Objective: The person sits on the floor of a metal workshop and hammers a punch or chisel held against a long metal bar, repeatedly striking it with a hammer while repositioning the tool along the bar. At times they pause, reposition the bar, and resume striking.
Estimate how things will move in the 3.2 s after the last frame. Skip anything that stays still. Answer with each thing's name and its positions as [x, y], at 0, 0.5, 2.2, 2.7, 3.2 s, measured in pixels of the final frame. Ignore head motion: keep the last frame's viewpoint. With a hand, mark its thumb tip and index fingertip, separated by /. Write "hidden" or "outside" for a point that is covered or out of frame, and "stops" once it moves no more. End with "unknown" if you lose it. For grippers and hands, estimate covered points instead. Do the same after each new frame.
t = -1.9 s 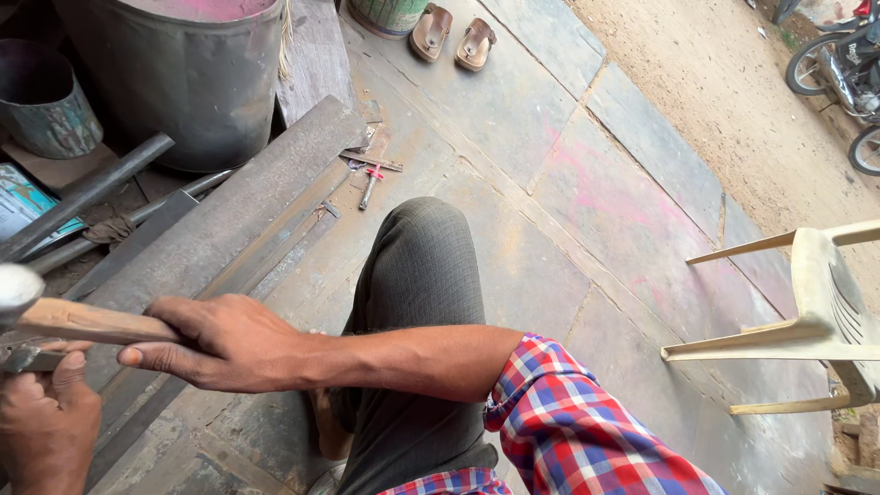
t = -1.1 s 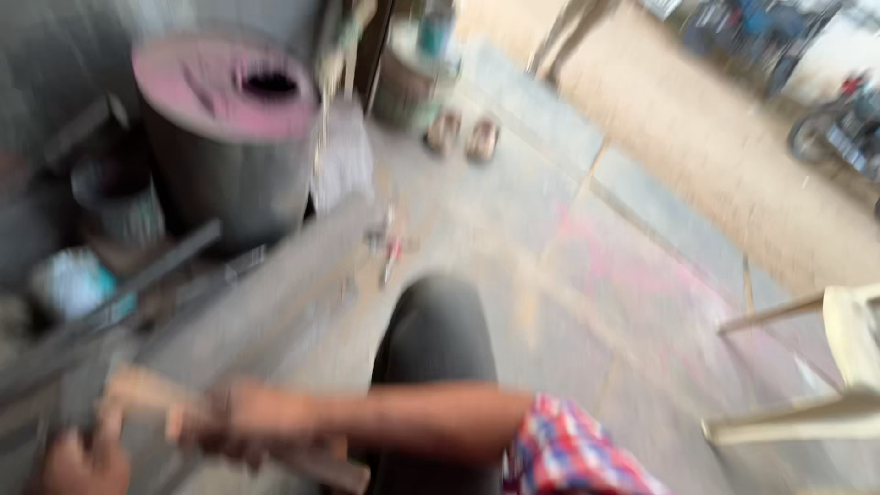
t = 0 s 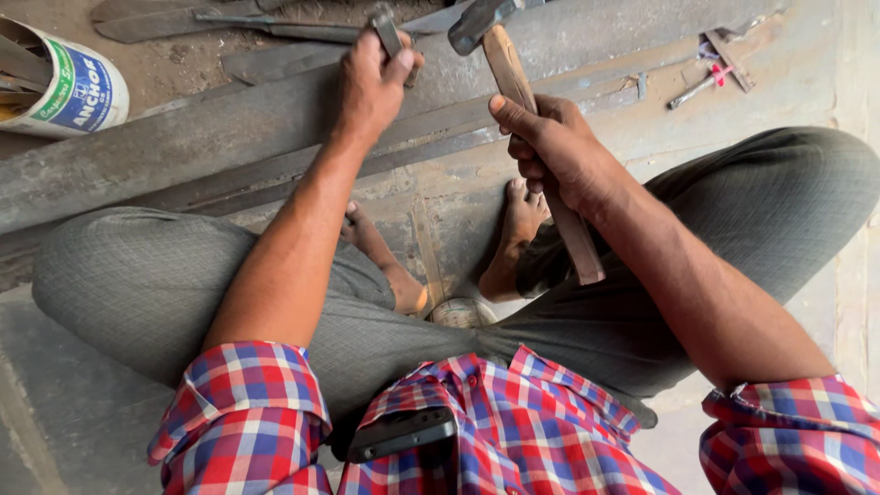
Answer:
wooden-handled hammer: [524, 117] [524, 111] [464, 197] [535, 105] [538, 103]
flat steel chisel: [388, 34] [393, 43] [371, 14] [375, 3] [407, 13]
left hand: [404, 52]/[399, 40] [413, 57]/[405, 48] [406, 32]/[416, 54] [391, 7]/outside [411, 40]/[414, 21]
right hand: [491, 100]/[507, 131] [493, 101]/[512, 131] [457, 208]/[477, 217] [513, 108]/[524, 131] [513, 105]/[529, 141]

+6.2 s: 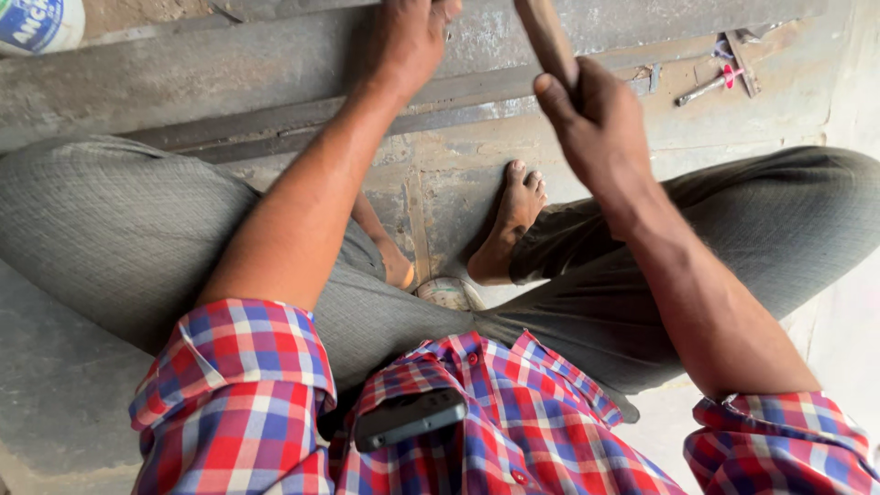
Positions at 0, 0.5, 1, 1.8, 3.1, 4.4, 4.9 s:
wooden-handled hammer: [557, 62] [601, 56] [535, 61] [596, 79] [525, 153] [517, 156] [523, 143]
flat steel chisel: hidden hidden hidden [453, 13] hidden [329, 45] [329, 45]
right hand: [539, 82]/[541, 95] [582, 63]/[580, 75] [523, 80]/[548, 106] [574, 67]/[568, 97] [513, 157]/[513, 175] [504, 140]/[501, 171] [509, 129]/[509, 160]

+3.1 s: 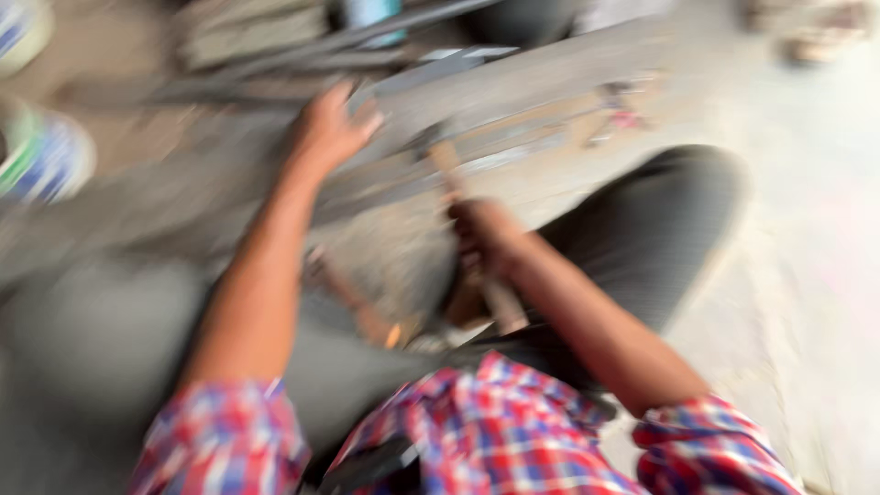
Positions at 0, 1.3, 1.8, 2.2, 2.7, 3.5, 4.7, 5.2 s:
wooden-handled hammer: [461, 199] [453, 202] [455, 190] [459, 196] [477, 157] [482, 142] [452, 176] [457, 157]
small rusty metal plate: hidden [369, 127] [362, 126] [359, 138] [361, 86] [383, 117] [368, 102] [359, 143]
left hand: [378, 116]/[354, 85] [350, 142]/[379, 99] [369, 145]/[359, 115] [357, 147]/[349, 104] [373, 95]/[359, 78] [393, 116]/[382, 114] [378, 94]/[366, 76] [376, 130]/[346, 111]
right hand: [452, 205]/[455, 219] [439, 191]/[443, 217] [440, 182]/[448, 207] [442, 187]/[451, 215] [462, 172]/[469, 186] [459, 155]/[462, 163] [441, 183]/[448, 187] [449, 166]/[450, 170]

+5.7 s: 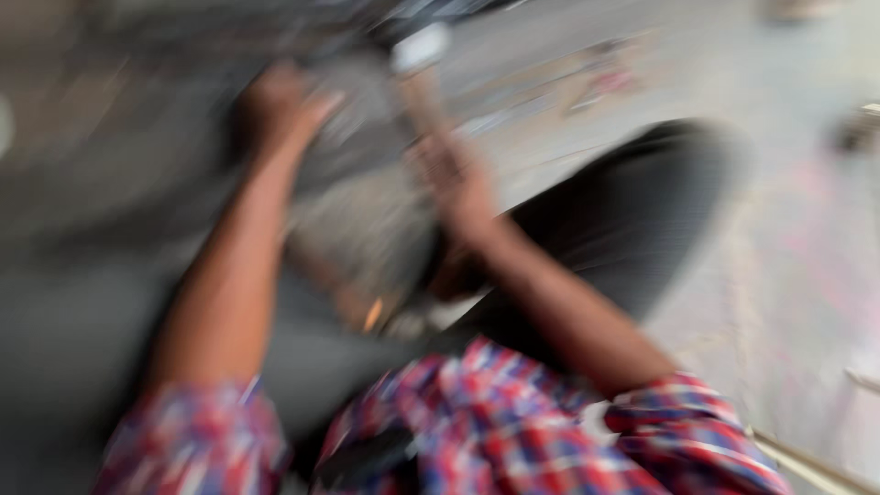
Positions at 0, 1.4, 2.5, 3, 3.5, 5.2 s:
wooden-handled hammer: [433, 131] [415, 144] [390, 124] [394, 159] [406, 163] [429, 158]
left hand: [336, 99]/[299, 87] [331, 114]/[305, 105] unknown
right hand: [420, 162]/[417, 150] [404, 161]/[422, 169] [400, 168]/[393, 162] [387, 170]/[391, 176] [392, 175]/[394, 180] [418, 169]/[438, 185]

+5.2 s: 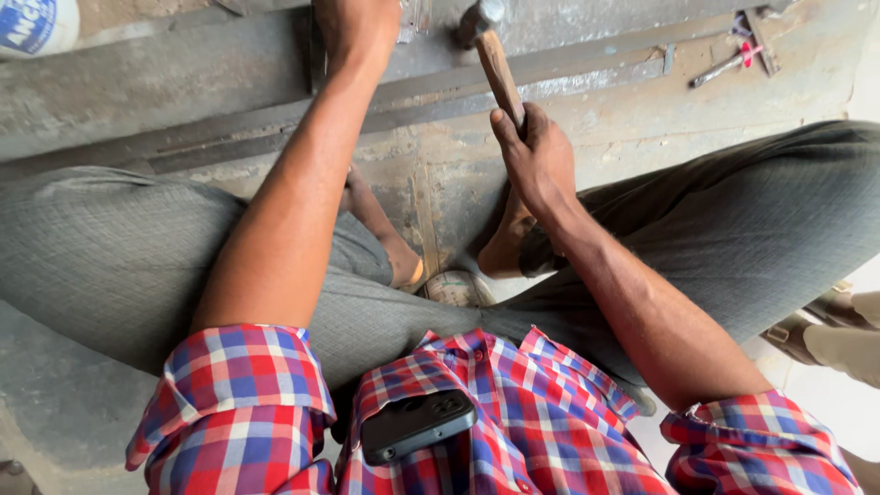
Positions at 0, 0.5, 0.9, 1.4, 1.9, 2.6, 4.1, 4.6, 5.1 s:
wooden-handled hammer: [507, 99] [496, 88] [486, 101] [493, 102] [578, 59] [556, 58] [528, 71] [525, 65] [514, 56]
small rusty metal plate: hidden hidden hidden [398, 10] [449, 0] [462, 17] hidden [435, 71] [437, 63]
right hand: [493, 109]/[510, 133] [485, 109]/[491, 119] [480, 117]/[495, 125] [481, 113]/[496, 125] [557, 76]/[543, 84] [539, 65]/[537, 84] [518, 78]/[533, 85] [512, 68]/[525, 72] [504, 66]/[518, 61]

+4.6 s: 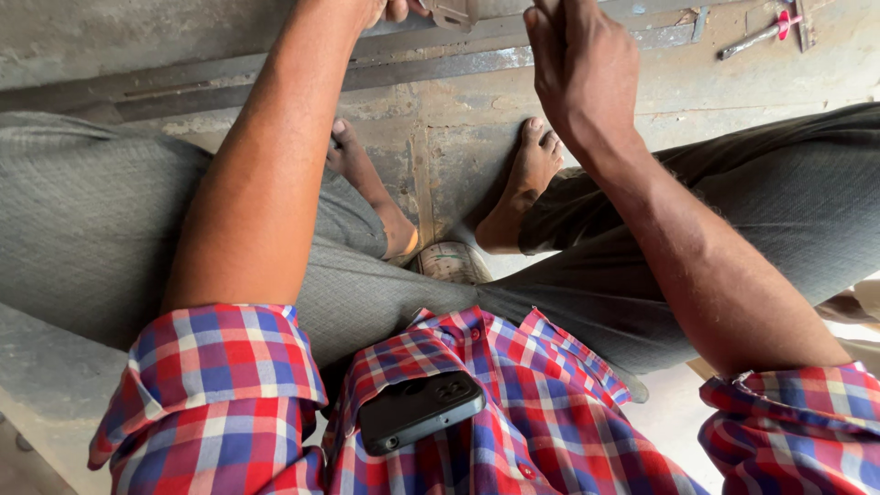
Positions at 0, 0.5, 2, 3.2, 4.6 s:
wooden-handled hammer: [553, 14] [542, 1] [582, 3] hidden outside
small rusty metal plate: [448, 12] [450, 4] outside hidden outside
left hand: [452, 1]/[436, 7] outside outside [515, 26]/outside outside

